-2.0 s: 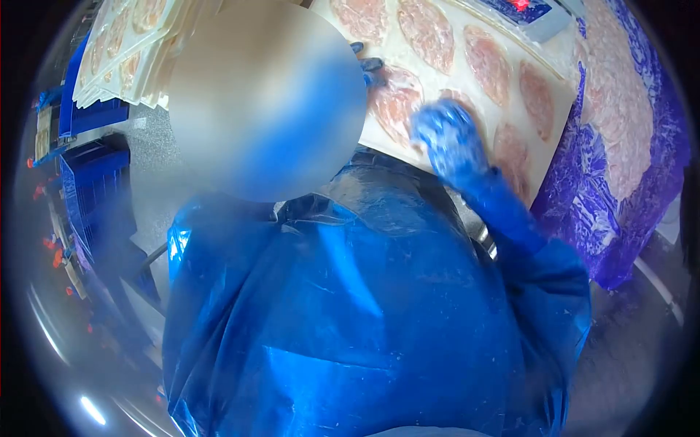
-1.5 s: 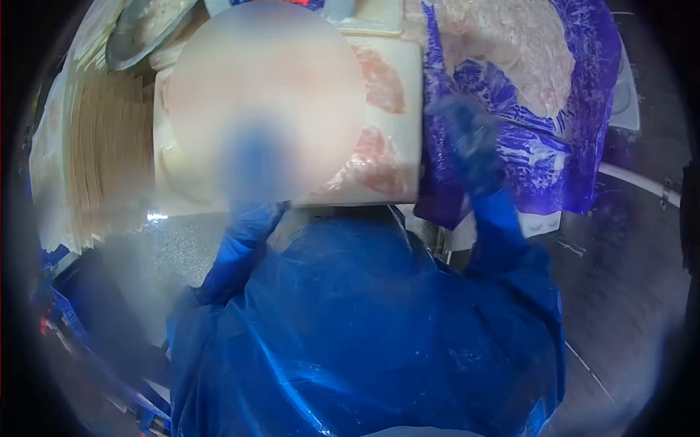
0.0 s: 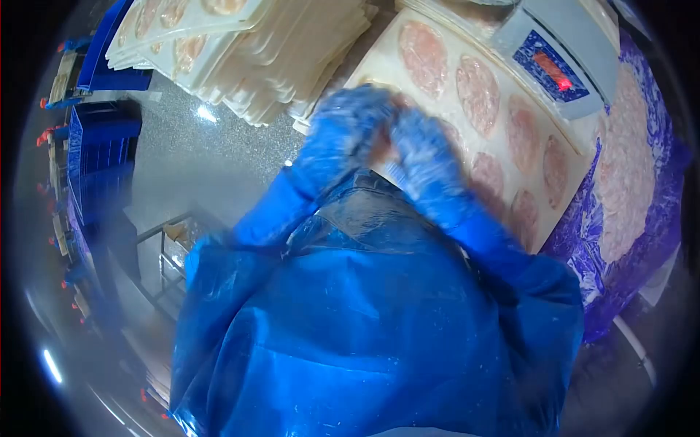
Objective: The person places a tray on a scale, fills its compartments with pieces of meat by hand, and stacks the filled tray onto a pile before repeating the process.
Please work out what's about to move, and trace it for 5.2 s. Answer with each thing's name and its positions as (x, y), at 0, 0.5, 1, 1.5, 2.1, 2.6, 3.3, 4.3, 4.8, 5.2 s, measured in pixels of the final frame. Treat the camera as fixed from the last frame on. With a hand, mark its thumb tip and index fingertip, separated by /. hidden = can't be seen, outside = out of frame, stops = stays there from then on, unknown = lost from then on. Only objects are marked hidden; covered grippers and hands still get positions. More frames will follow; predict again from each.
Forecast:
white eight-compartment mould tray: (465, 137) (465, 137) (465, 137) (465, 137) (465, 135) (479, 149) (476, 150) (604, 92) outside outside
left hand: (378, 123)/(382, 90) (405, 98)/(402, 56) (406, 151)/(409, 103) (479, 250)/(513, 230) (437, 150)/(445, 101) (452, 153)/(455, 107) (326, 116)/(315, 94) outside (153, 124)/(174, 74) (184, 118)/(197, 77)
right hand: (389, 153)/(399, 115) (493, 181)/(502, 148) (581, 166)/(583, 159) (581, 149)/(583, 150) (579, 149)/(579, 136) (545, 239)/(549, 220) (548, 246)/(556, 227) (599, 133)/(629, 126) outside outside

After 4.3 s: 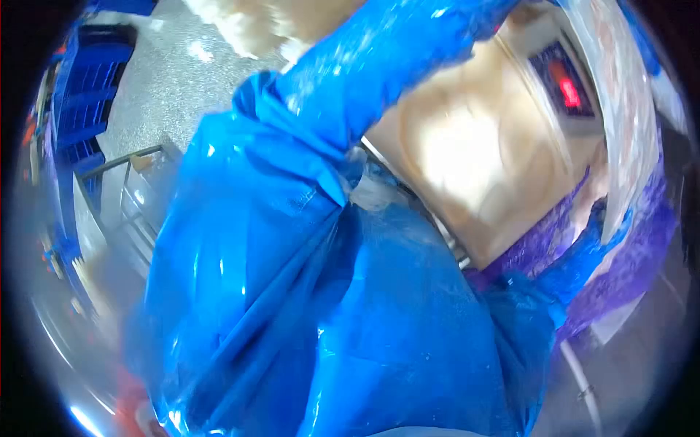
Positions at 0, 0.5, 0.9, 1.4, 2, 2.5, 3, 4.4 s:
handful of raw meat pieces: hidden hidden hidden hidden hidden (563, 232) (582, 222) (490, 157)

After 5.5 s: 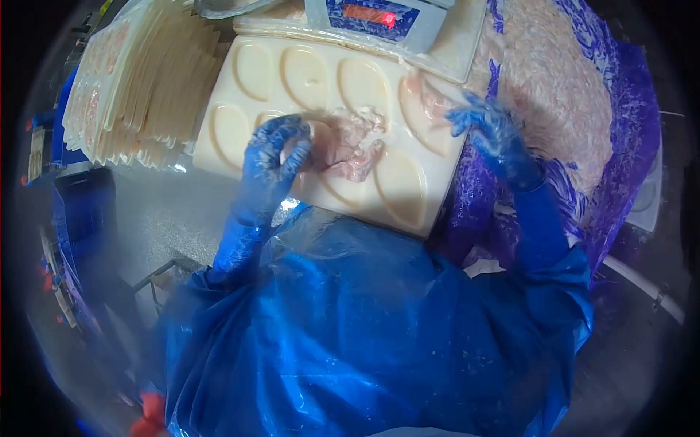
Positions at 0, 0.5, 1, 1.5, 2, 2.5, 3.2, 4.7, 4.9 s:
handful of raw meat pieces: (348, 144) (341, 165) stops
pink raw meat piece: (429, 101) (441, 119) (430, 103) (429, 112) (424, 103) (428, 110) (407, 96) stops
left hand: (306, 146)/(306, 124) (391, 106)/(416, 94) (402, 61)/(414, 63) (405, 111)/(422, 103) (424, 102)/(421, 92) (419, 125)/(440, 92) (279, 96)/(289, 81) (365, 83)/(368, 77) (354, 89)/(360, 85)
right hand: (470, 127)/(457, 117) (455, 156)/(450, 132) (448, 123)/(446, 113) (424, 130)/(426, 114) (433, 108)/(435, 85) (406, 150)/(424, 117) (413, 109)/(433, 79) (401, 107)/(402, 102) (394, 96)/(397, 82)

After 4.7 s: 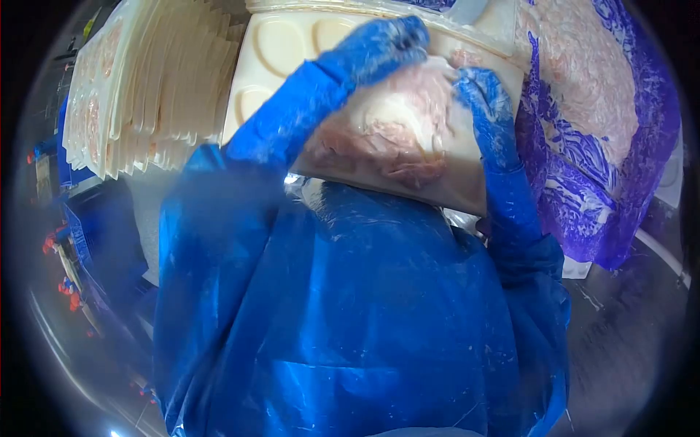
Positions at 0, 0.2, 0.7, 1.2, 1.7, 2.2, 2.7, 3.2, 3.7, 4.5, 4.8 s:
pink raw meat piece: (421, 90) (432, 86) (419, 73) (426, 75) (424, 69) (415, 60) (414, 58) (418, 60) (410, 58) stops
pink raw meat piece: hidden hidden hidden hidden hidden hidden hidden hidden hidden (360, 164) (361, 141)
left hand: (424, 57)/(424, 51) (405, 63)/(411, 59) (405, 75)/(411, 70) (421, 77)/(423, 67) (414, 79)/(418, 37) (433, 98)/(440, 57) (445, 140)/(462, 97) (409, 105)/(406, 56) (404, 75)/(396, 33) (348, 164)/(349, 142) (347, 146)/(343, 126)
right hand: (462, 83)/(460, 78) (453, 71)/(455, 56) (420, 113)/(425, 100) (464, 142)/(466, 130) (430, 118)/(431, 104) (471, 133)/(469, 126) (493, 156)/(503, 126) (424, 145)/(428, 101) (399, 113)/(412, 67) (364, 165)/(368, 146) (362, 141)/(365, 131)

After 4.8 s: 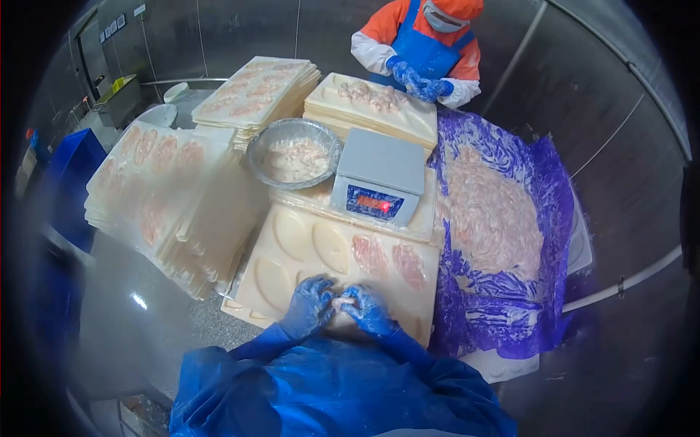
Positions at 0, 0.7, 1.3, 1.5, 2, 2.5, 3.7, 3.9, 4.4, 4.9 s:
pink raw meat piece: (342, 303) (341, 245) (336, 249) (332, 249) stops
pink raw meat piece: hidden (317, 300) (317, 300) (317, 300) (317, 300) (317, 300) (317, 300) (317, 300) (317, 300) (310, 281)
left hand: (334, 305)/(332, 293) (334, 251)/(336, 235) (315, 232)/(315, 226) (315, 259)/(324, 248) (321, 261)/(330, 248) (327, 254)/(328, 229) (318, 264)/(328, 255) (318, 263)/(328, 254) (288, 251)/(287, 231) (304, 289)/(300, 275)
right hand: (342, 303)/(344, 297) (343, 246)/(347, 238) (347, 244)/(351, 239) (335, 245)/(339, 238) (341, 282)/(335, 261) (332, 266)/(334, 239) (353, 257)/(345, 256) (362, 264)/(350, 257) (310, 251)/(317, 224) (315, 286)/(315, 274)

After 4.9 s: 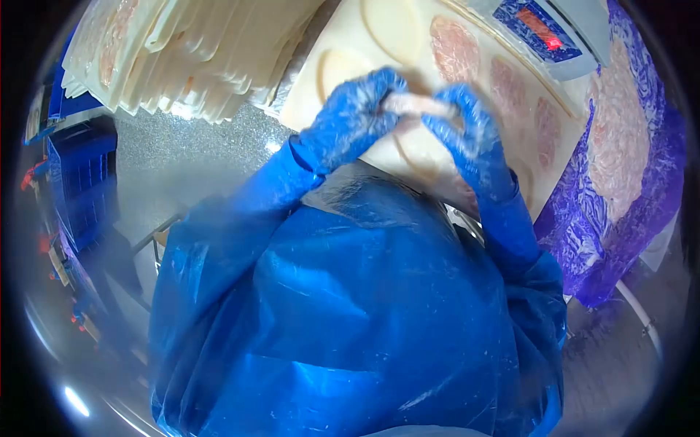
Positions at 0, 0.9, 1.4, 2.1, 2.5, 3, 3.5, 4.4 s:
handful of raw meat pieces: (465, 194) (465, 194) (465, 194) (465, 194) (465, 194) (465, 194) (488, 187) (431, 143)
pink raw meat piece: (416, 105) (390, 4) (391, 21) (384, 17) (391, 21) (386, 4) (393, 26) (393, 26)
left hand: (405, 118)/(402, 91) (367, 22)/(389, 11) (364, 35)/(374, 17) (340, 30)/(353, 12) (375, 52)/(379, 13) (433, 71)/(441, 26) (475, 158)/(480, 134) (401, 105)/(434, 91)
right hand: (428, 119)/(434, 98) (398, 38)/(404, 13) (387, 77)/(380, 52) (382, 88)/(381, 51) (408, 109)/(411, 66) (527, 185)/(526, 165) (504, 190)/(512, 182) (461, 154)/(472, 139)

